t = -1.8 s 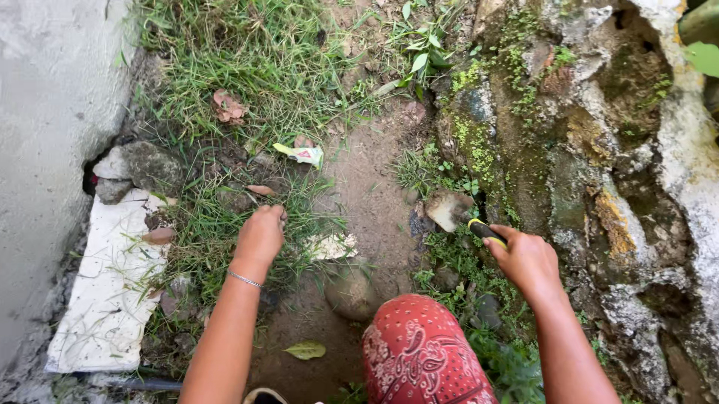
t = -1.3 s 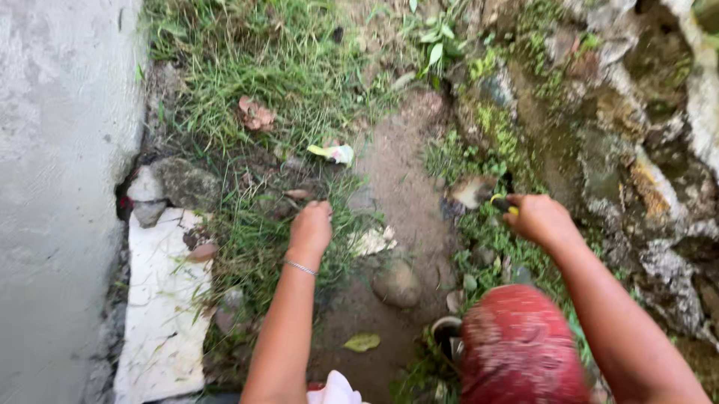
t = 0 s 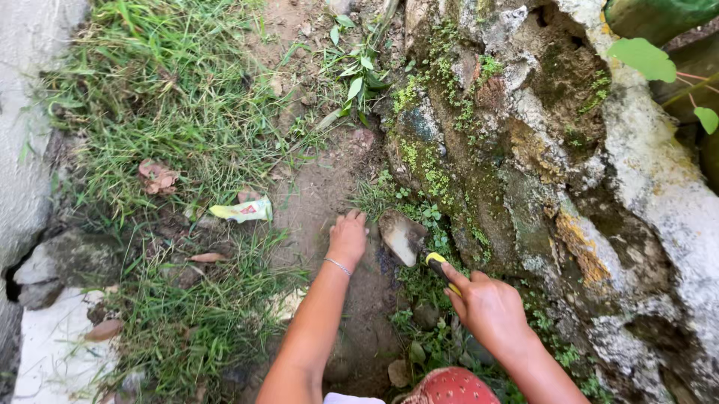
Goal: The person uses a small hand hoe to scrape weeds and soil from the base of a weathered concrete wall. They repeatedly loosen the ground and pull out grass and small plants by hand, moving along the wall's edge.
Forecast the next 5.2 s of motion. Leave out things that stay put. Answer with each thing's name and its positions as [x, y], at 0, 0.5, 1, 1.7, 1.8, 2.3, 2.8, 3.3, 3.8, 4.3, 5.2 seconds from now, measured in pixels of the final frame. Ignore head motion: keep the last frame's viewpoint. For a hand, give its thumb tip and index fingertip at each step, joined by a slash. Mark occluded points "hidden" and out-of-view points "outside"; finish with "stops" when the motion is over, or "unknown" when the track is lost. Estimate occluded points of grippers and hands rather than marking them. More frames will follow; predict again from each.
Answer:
small hand hoe with black and yellow handle: [422, 252] [424, 243] [424, 245] [429, 247] [429, 247] [428, 248] [428, 247] [428, 246] [418, 254] [409, 253] [437, 232]
tuft of thin grass: [372, 198] [370, 191] [374, 208] [367, 209] [366, 209] [361, 209] hidden hidden hidden hidden hidden
left hand: [366, 231]/[365, 215] [372, 211]/[372, 207] [380, 228]/[382, 232] [379, 207]/[381, 197] [375, 207]/[380, 201] [367, 214]/[363, 212] [378, 216]/[370, 208] [379, 212]/[372, 218] [323, 227]/[323, 226] [332, 237]/[333, 235] [369, 216]/[357, 213]
right hand: [450, 293]/[446, 265] [445, 287]/[442, 256] [441, 298]/[438, 263] [449, 291]/[449, 259] [448, 292]/[448, 258] [449, 293]/[449, 258] [449, 292]/[449, 257] [446, 291]/[448, 257] [432, 292]/[437, 267] [427, 298]/[426, 270] [453, 242]/[459, 241]

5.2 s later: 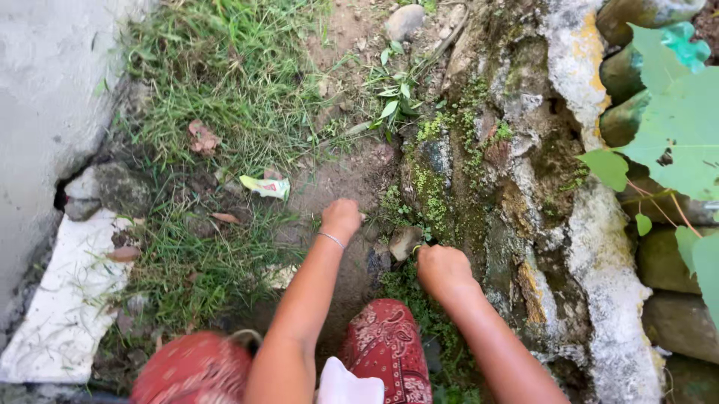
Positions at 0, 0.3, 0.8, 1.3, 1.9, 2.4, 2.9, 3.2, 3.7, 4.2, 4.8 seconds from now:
small hand hoe with black and yellow handle: [413, 247] [408, 236] [393, 237] [393, 248] [393, 257] [386, 275] [374, 249] [370, 255] [373, 260] [405, 284] [404, 280]
left hand: [362, 217]/[353, 212] [364, 208]/[352, 202] [375, 217]/[358, 203] [373, 220]/[371, 221] [376, 204]/[375, 208] [346, 180]/[347, 177] [370, 199]/[376, 194] [368, 199]/[376, 199] [371, 187]/[371, 184] [386, 204]/[393, 200] [399, 202]/[398, 191]
right hand: [424, 259]/[429, 259] [415, 258]/[424, 254] [388, 264]/[404, 254] [383, 277]/[403, 267] [387, 288]/[404, 278] [378, 314]/[396, 302] [362, 287]/[380, 272] [358, 290]/[376, 277] [362, 304]/[377, 283] [397, 318]/[412, 301] [398, 311]/[411, 296]

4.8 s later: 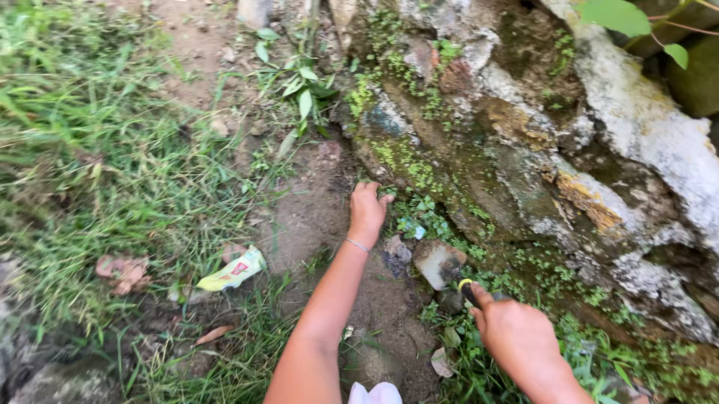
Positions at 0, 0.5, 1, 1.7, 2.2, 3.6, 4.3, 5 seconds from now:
small hand hoe with black and yellow handle: [456, 277] [453, 270] [444, 262] [449, 269] [451, 272] [394, 280] [389, 281] [388, 256]
small leafy weed clump: [380, 191] [339, 168] [342, 166] hidden hidden hidden hidden hidden
left hand: [386, 197]/[378, 188] [346, 168]/[342, 168] [341, 172]/[343, 163] [334, 197]/[336, 198] [353, 219]/[355, 213] [351, 224]/[352, 223] [351, 218]/[353, 219] [355, 217]/[355, 216]
right hand: [475, 314]/[474, 287] [469, 308]/[470, 281] [461, 297]/[462, 271] [467, 305]/[467, 279] [469, 310]/[469, 281] [408, 324]/[410, 295] [402, 330]/[402, 301] [398, 286]/[405, 271]

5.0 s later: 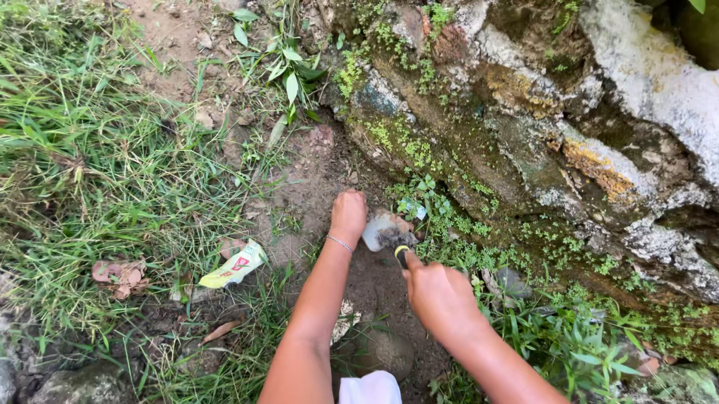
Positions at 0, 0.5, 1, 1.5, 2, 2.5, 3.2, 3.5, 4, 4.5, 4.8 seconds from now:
small hand hoe with black and yellow handle: [397, 244] [405, 270] [502, 295] [539, 310] [545, 313] [551, 317] [554, 315] [552, 314] [546, 314] [546, 314] [552, 317]
handful of round-leaved weeds: [424, 189] [424, 189] [424, 189] [415, 188] [398, 191] [381, 192] [378, 175] [409, 170] hidden hidden hidden
left hand: [359, 204]/[359, 203] [351, 195]/[354, 196] [364, 213]/[359, 210] [406, 187]/[397, 186] [400, 187]/[394, 186] [371, 183]/[369, 179] [373, 176]/[373, 169] [404, 177]/[404, 173] [409, 182]/[401, 190] [413, 203]/[402, 194] [410, 225]/[411, 215]
right hand: [409, 274]/[415, 258] [424, 314]/[423, 287] [531, 356]/[534, 316] [571, 363]/[569, 325] [572, 357]/[572, 321] [576, 362]/[580, 330] [578, 359]/[589, 339] [575, 360]/[582, 333] [568, 358]/[572, 321] [566, 359]/[571, 315] [570, 359]/[575, 313]

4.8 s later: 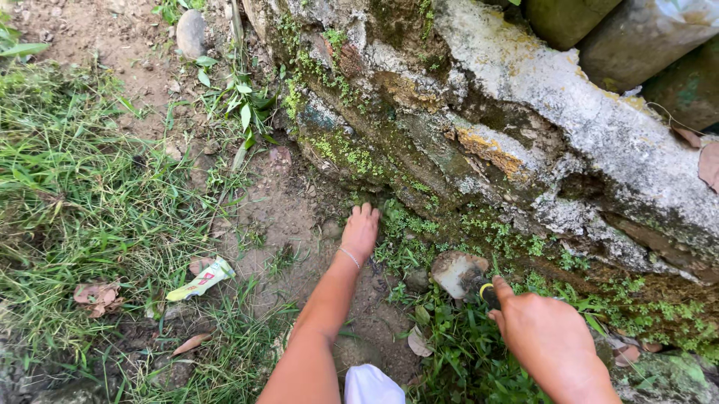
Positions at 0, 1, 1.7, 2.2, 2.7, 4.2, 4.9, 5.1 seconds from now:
small hand hoe with black and yellow handle: [479, 284] [467, 278] [476, 277] [484, 279] [468, 270] [483, 283] [488, 307] [489, 321]
left hand: [373, 223]/[374, 213] [356, 196]/[350, 192] [350, 218]/[354, 194] [311, 208]/[314, 209] [337, 193]/[338, 193] [345, 242]/[344, 244] [374, 259]/[370, 228] [372, 260]/[375, 256]
right hand: [494, 320]/[500, 279] [484, 317]/[490, 276] [493, 313]/[499, 270] [502, 315]/[506, 274] [485, 306]/[488, 262] [500, 319]/[506, 276] [511, 352]/[520, 319] [527, 379]/[527, 335]

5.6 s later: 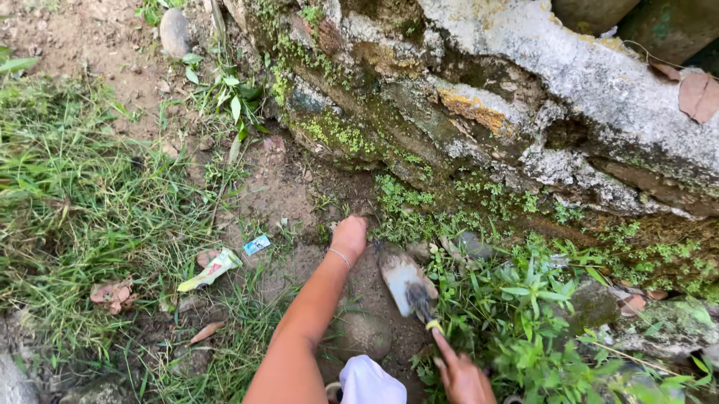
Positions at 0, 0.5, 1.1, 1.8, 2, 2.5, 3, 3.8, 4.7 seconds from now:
small hand hoe with black and yellow handle: [425, 310] [410, 279] [412, 285] [486, 278] [492, 270] [489, 258] [491, 263] [484, 259] [476, 258]
left hand: [356, 229]/[360, 227] [363, 228]/[365, 227] [361, 236]/[367, 232] [327, 218]/[327, 218] [359, 222]/[357, 220] [384, 241]/[395, 224] [385, 234]/[389, 225] [330, 206]/[342, 196] [331, 207]/[318, 213]
right hand: [438, 362]/[437, 331] [419, 325]/[421, 294] [427, 329]/[425, 298] [518, 311]/[520, 283] [516, 295]/[525, 277] [508, 283]/[518, 260] [512, 288]/[514, 251] [507, 286]/[508, 248] [494, 282]/[495, 236]

